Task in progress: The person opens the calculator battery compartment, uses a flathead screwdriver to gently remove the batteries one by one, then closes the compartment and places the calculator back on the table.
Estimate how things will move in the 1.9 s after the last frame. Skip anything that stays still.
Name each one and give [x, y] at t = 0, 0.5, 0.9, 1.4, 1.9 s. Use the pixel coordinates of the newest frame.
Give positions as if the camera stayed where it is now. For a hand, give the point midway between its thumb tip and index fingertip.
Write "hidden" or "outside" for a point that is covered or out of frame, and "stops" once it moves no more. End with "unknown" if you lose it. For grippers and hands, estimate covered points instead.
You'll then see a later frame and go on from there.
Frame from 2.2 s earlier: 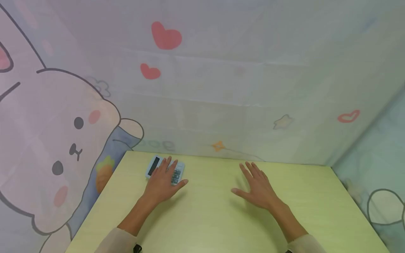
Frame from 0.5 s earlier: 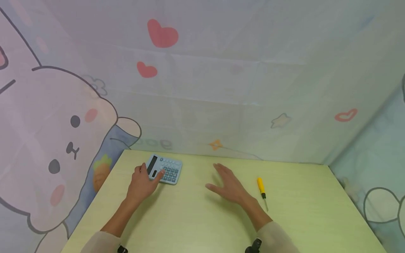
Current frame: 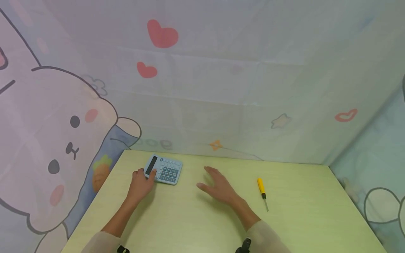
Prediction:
right hand: [201, 172] [193, 172] [188, 171] [179, 172] [175, 174]

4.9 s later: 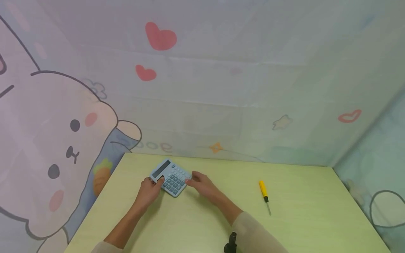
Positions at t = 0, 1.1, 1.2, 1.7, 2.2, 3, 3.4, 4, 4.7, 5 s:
light blue calculator: [171, 177] [175, 182] [176, 182] [181, 184] [188, 185] [199, 187] [204, 187] [214, 187] [224, 190] [228, 190]
left hand: [163, 177] [162, 172] [162, 172] [168, 172] [174, 172] [186, 173] [191, 173] [201, 173] [211, 176] [213, 176]
right hand: [189, 173] [193, 177] [194, 177] [195, 178] [197, 180] [209, 180] [214, 181] [223, 181] [233, 185] [236, 185]

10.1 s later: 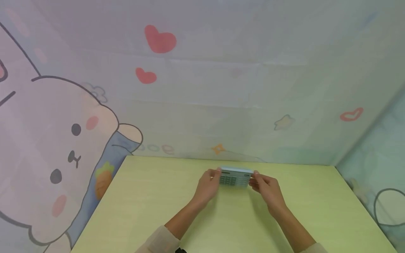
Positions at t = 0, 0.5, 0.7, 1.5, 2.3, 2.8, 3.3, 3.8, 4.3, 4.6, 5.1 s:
light blue calculator: [235, 177] [236, 176] [236, 175] [236, 180] [234, 181] [232, 184] [232, 186] [232, 189] stops
light blue battery cover: hidden hidden hidden hidden [234, 177] [232, 180] [231, 183] [232, 186] [232, 189] stops
left hand: [217, 168] [218, 169] [219, 170] [219, 175] [219, 177] [218, 179] [217, 182] [217, 184] [218, 185] stops
right hand: [248, 170] [248, 172] [248, 172] [246, 175] [244, 177] [242, 179] [242, 182] [242, 186] [242, 188] [242, 189] [239, 190]

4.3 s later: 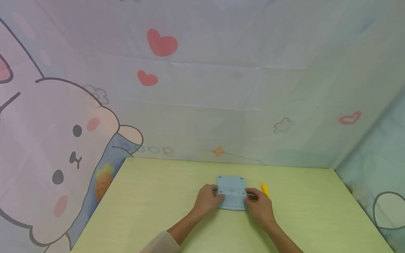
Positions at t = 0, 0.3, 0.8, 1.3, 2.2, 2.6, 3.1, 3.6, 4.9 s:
left hand: [218, 188] [218, 187] [219, 190] [219, 191] [219, 191] [219, 190] [219, 191] [220, 189] [229, 188]
right hand: [242, 190] [241, 191] [239, 192] [238, 192] [238, 192] [238, 193] [239, 193] [236, 190] [228, 189]

